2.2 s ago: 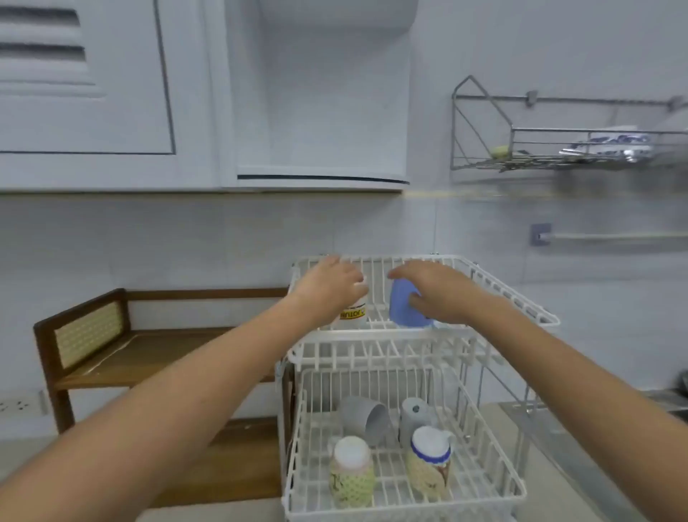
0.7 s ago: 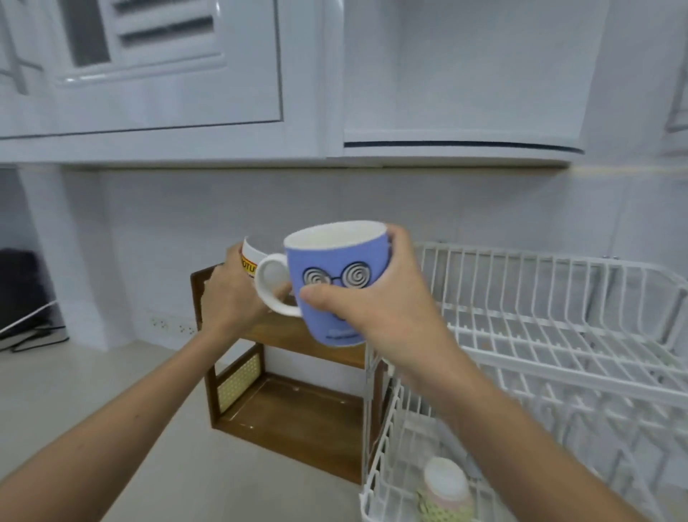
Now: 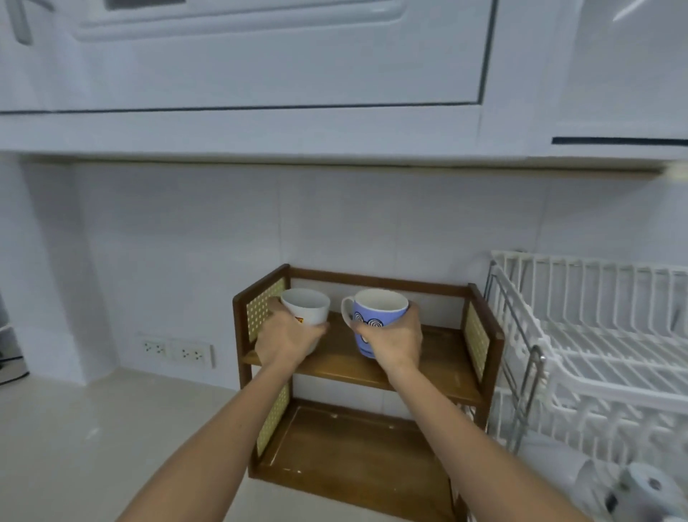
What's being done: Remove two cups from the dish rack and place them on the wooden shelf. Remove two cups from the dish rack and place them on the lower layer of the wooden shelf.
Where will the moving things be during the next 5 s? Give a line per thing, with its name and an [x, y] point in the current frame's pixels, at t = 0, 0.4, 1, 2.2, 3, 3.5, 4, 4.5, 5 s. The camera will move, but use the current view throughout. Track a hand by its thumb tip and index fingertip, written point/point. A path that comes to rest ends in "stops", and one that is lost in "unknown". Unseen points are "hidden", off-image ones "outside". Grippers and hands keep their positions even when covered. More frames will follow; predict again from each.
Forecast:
green patterned cup: hidden hidden hidden outside outside [297, 512] [294, 444] [297, 428] [296, 427]
yellow patterned cup with blue base: hidden hidden hidden outside outside outside [370, 458] [361, 441] [358, 435]
left hand: [328, 322]/[281, 306] [325, 313]/[279, 301] [324, 322]/[277, 299] outside/[588, 520] outside outside/[300, 494] [318, 456]/[274, 435] [319, 444]/[277, 421] [311, 449]/[278, 423]
right hand: [350, 319]/[393, 301] [340, 325]/[378, 305] [350, 335]/[380, 311] outside outside outside/[417, 521] [347, 461]/[388, 430] [338, 445]/[378, 425] [338, 452]/[374, 423]

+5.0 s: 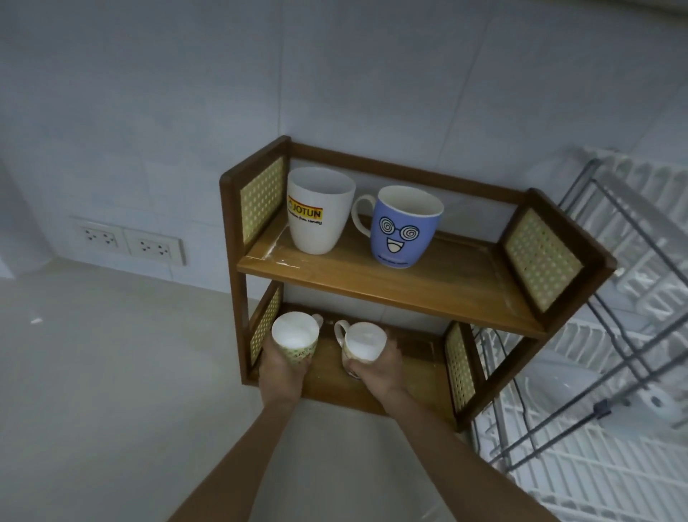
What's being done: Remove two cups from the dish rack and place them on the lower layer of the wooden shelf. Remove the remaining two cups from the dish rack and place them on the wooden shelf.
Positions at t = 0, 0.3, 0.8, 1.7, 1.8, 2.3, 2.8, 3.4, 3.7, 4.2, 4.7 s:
small white Jotun mug: [559, 385] [559, 385] [559, 385] [559, 385] [563, 388] [572, 392] outside [403, 452] [367, 401] [384, 379] [408, 362]
slim white mug with red and blue logo: [639, 412] [639, 412] [639, 412] [656, 415] [658, 415] [668, 417] outside [666, 502] [507, 265] [481, 241] [486, 247]
left hand: [312, 360]/[273, 332] [340, 404]/[327, 370] outside [557, 407]/[578, 367] [544, 399]/[580, 357] [569, 421]/[583, 366] outside [448, 478]/[374, 419] [406, 436]/[345, 368] [412, 415]/[368, 349] [435, 391]/[393, 339]
right hand: [343, 363]/[379, 334] [382, 412]/[410, 373] [633, 485]/[643, 472] [647, 421]/[623, 388] [643, 421]/[618, 385] [668, 440]/[667, 396] outside outside/[623, 425] [467, 267]/[513, 246] [449, 247]/[492, 229] [425, 488]/[439, 450]

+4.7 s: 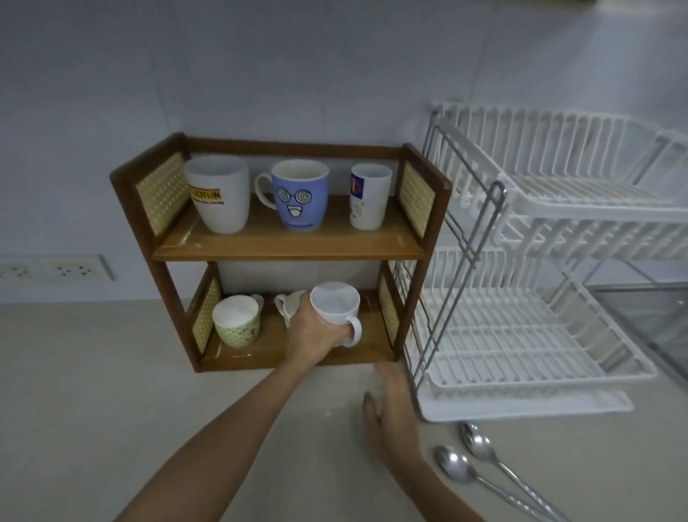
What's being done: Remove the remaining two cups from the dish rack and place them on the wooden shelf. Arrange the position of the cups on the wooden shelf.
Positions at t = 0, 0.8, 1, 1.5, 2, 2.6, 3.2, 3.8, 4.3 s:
small white Jotun mug: [334, 309] [358, 309] stops
left hand: [359, 325]/[320, 294] [375, 328]/[342, 300] [371, 330]/[344, 299] [273, 185]/[285, 167] [247, 180]/[239, 148] [272, 160]/[254, 138] [312, 188]/[290, 171] [275, 304]/[285, 298] [238, 321]/[265, 300]
right hand: [367, 404]/[374, 372] [355, 435]/[366, 399] [355, 437]/[367, 399] [326, 249]/[321, 235] [277, 193]/[291, 173] [318, 166]/[327, 155] [375, 195]/[348, 176] [325, 281]/[327, 283] [292, 323]/[299, 286]

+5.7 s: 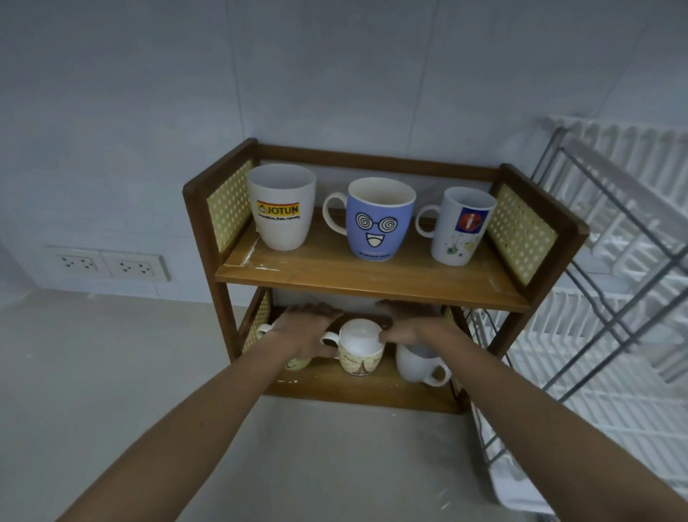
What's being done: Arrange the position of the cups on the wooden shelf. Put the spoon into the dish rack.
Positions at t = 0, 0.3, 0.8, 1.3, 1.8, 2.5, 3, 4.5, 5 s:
metal spoon: hidden hidden outside outside outside outside outside [475, 390] [473, 394]
metal spoon: hidden hidden outside outside outside outside outside [509, 388] [501, 386]
left hand: [340, 353]/[343, 307] [374, 359]/[367, 318] [366, 360]/[364, 318] [364, 360]/[364, 317] [365, 367]/[365, 320] outside outside [550, 414]/[552, 415] [552, 414]/[534, 414]
right hand: [375, 340]/[375, 304] [397, 347]/[412, 326] [418, 364]/[398, 326] [402, 344]/[424, 325] [401, 343]/[420, 316] outside outside [563, 401]/[561, 395] [556, 394]/[561, 399]

